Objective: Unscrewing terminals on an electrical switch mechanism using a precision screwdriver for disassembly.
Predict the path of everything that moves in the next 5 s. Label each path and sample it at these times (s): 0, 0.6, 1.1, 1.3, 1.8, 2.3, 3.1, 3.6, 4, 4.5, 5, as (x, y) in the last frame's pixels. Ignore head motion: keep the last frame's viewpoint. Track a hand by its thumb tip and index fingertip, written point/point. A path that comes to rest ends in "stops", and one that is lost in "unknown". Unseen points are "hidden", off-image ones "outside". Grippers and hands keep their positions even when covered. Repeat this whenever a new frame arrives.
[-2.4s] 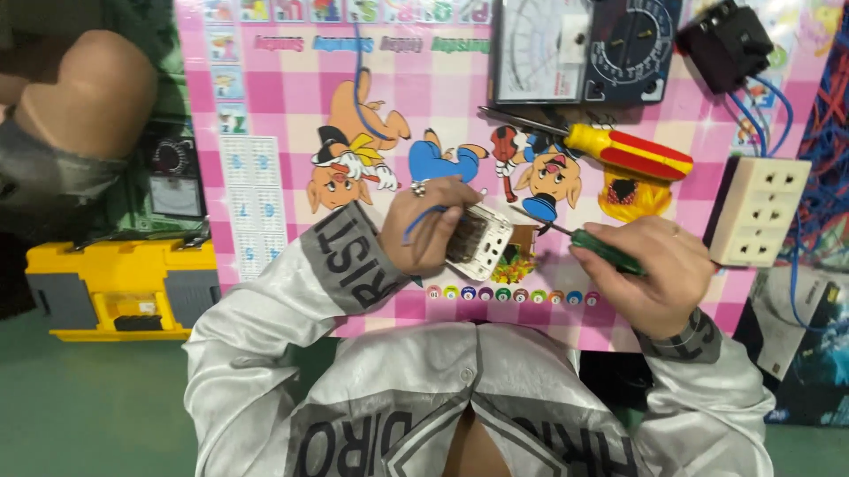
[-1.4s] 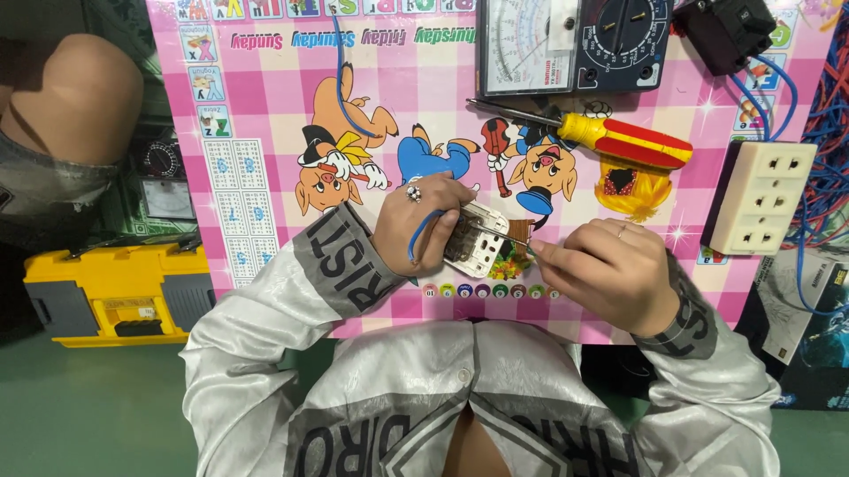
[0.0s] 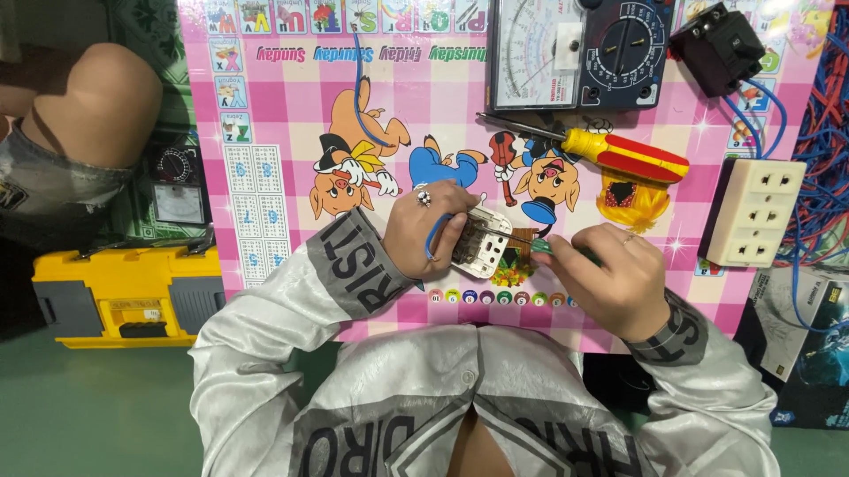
green-handled screwdriver: (541, 246) (544, 246) (546, 243) (544, 244) (589, 233) (604, 285) (564, 263) (562, 267) (559, 268) (548, 273) (544, 269)
left hand: (463, 215)/(470, 216) (460, 217)/(473, 209) (466, 219)/(474, 213) (468, 217)/(470, 216) (443, 208)/(459, 223) (460, 227)/(474, 225) (466, 225)/(473, 230) stops
right hand: (546, 251)/(550, 243) (541, 258)/(565, 255) (539, 250)/(559, 244) (540, 249)/(552, 239) (595, 246)/(609, 223) (608, 301)/(621, 285) (564, 272)/(569, 263) (569, 275)/(578, 268) (566, 276)/(575, 267) (552, 285)/(561, 279) (555, 289)/(558, 289)

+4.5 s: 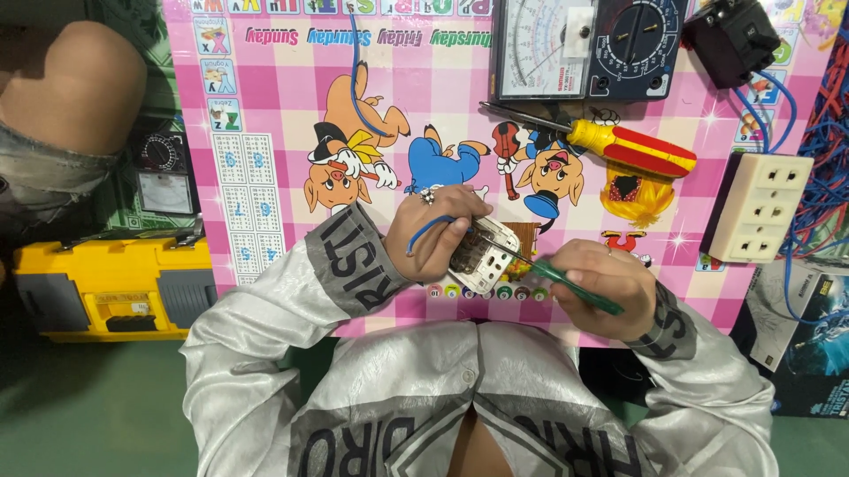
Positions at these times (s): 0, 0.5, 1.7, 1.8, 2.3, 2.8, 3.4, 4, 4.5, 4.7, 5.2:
green-handled screwdriver: (550, 274) (547, 270) (546, 266) (545, 267) (545, 262) (560, 267) (547, 256) (547, 256) (548, 253) stops
white switch mechanism with blue wire: (483, 254) (485, 250) (481, 250) (484, 251) (478, 249) (483, 252) (480, 240) stops
left hand: (461, 218)/(468, 226) (468, 218)/(477, 220) (462, 214)/(477, 214) (462, 211)/(484, 211) (458, 207)/(480, 211) (466, 212)/(476, 222) (458, 209)/(468, 215) (466, 212)/(474, 214) (471, 216)/(474, 216) (478, 213)/(480, 211) (466, 208)/(476, 204)
right hand: (555, 286)/(564, 280) (557, 290)/(561, 291) (557, 293)/(546, 283) (548, 287)/(542, 285) (562, 271)/(553, 276) (559, 276)/(562, 264) (556, 266)/(569, 273) (550, 267)/(569, 253) (557, 266)/(573, 270) (567, 249)/(573, 263) (557, 260)/(573, 246)

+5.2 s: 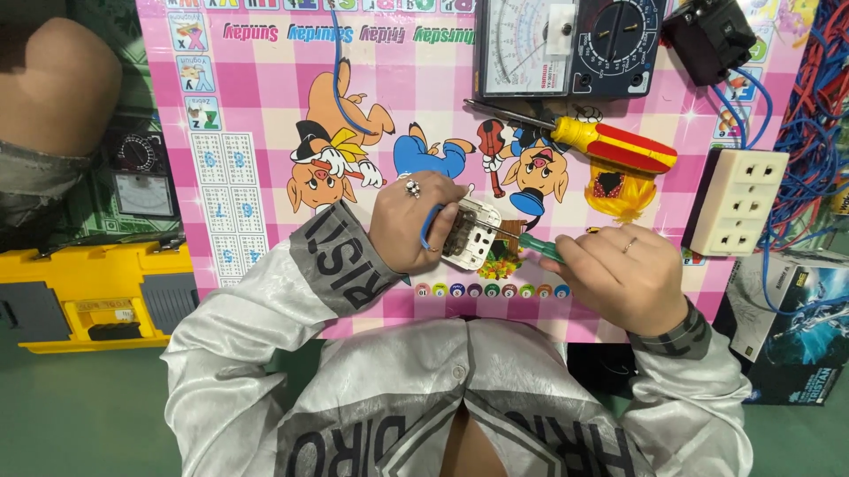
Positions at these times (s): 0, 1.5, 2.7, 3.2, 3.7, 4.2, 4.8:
green-handled screwdriver: (536, 245) (533, 240) (551, 203) (548, 202) stops
right hand: (543, 256)/(558, 243) (543, 253)/(557, 238) (564, 201)/(563, 195) (560, 206)/(559, 196) stops

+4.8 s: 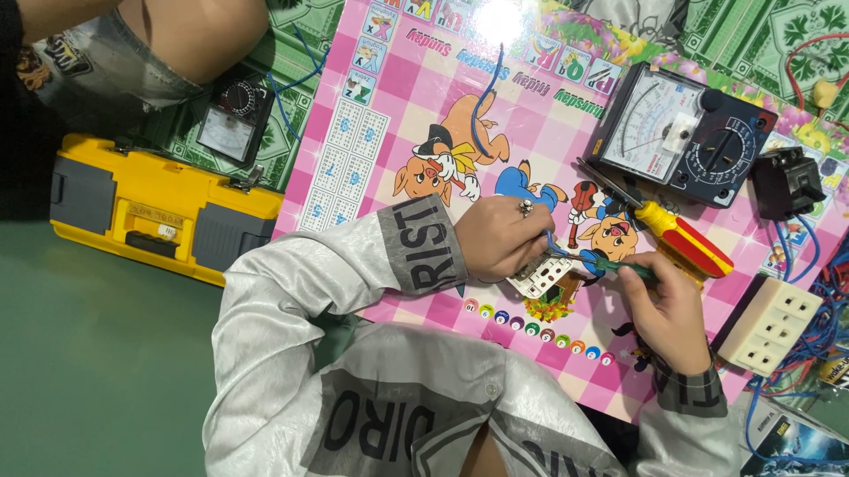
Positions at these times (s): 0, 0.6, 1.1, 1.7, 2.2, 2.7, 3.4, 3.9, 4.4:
green-handled screwdriver: (609, 265) (605, 271) (603, 271) (601, 272) (608, 274) (712, 301) (806, 347) outside outside
white switch mechanism with blue wire: (539, 272) (539, 271) (539, 272) (540, 271) (541, 267) (538, 277) (532, 269) (531, 232) (498, 206)
cream socket box wired to a black switch: (769, 326) (769, 326) (769, 326) (769, 326) (769, 326) (769, 326) (769, 326) (827, 339) outside
left hand: (546, 236)/(542, 234) (545, 235)/(542, 231) (547, 235)/(541, 232) (547, 236)/(549, 225) (547, 234)/(544, 229) (547, 244)/(547, 240) (532, 235)/(537, 234) (526, 199)/(526, 196) (507, 133)/(516, 166)
right hand: (622, 271)/(621, 270) (624, 274)/(617, 287) (622, 273)/(610, 288) (623, 269)/(608, 288) (612, 284)/(610, 274) (716, 309)/(705, 290) outside (834, 327)/outside outside

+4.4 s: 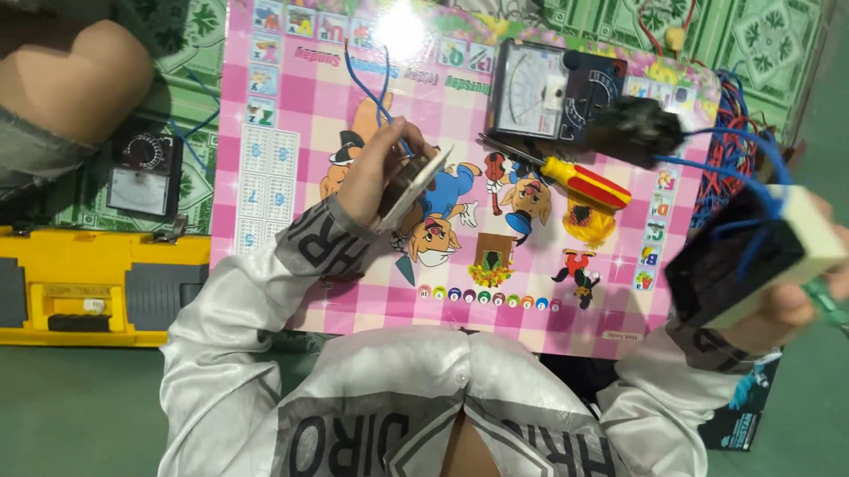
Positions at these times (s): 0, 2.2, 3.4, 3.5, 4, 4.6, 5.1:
green-handled screwdriver: (823, 297) (608, 206) (627, 205) (628, 204) (625, 209) (607, 199) (608, 201)
right hand: (784, 287)/(824, 293) (562, 196)/(562, 212) (588, 197)/(577, 205) (589, 198)/(578, 206) (584, 202)/(573, 209) (566, 189)/(540, 176) (571, 194)/(537, 178)

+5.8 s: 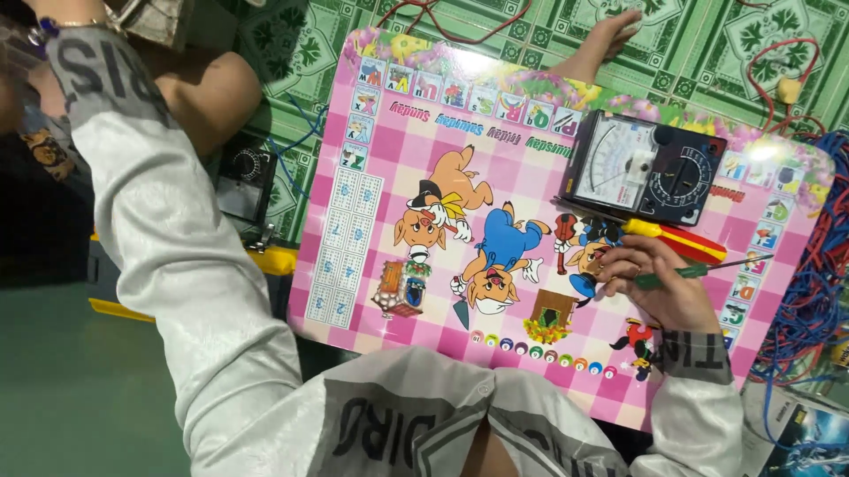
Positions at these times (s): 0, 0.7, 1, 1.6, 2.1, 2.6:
green-handled screwdriver: (690, 272) (698, 264) (690, 285) (633, 259) (621, 247) (619, 253)
white socket box wired to two switch plates: hidden hidden hidden (446, 309) (437, 295) (559, 255)
left hand: (218, 11)/outside (219, 250)/(173, 238) (249, 381)/(221, 350) (412, 213)/(435, 254) (388, 250)/(428, 243) (517, 365)/(536, 301)
right hand: (652, 259)/(619, 242) (660, 253)/(628, 245) (638, 266)/(622, 257) (631, 266)/(642, 246) (623, 256)/(640, 246) (619, 266)/(638, 257)

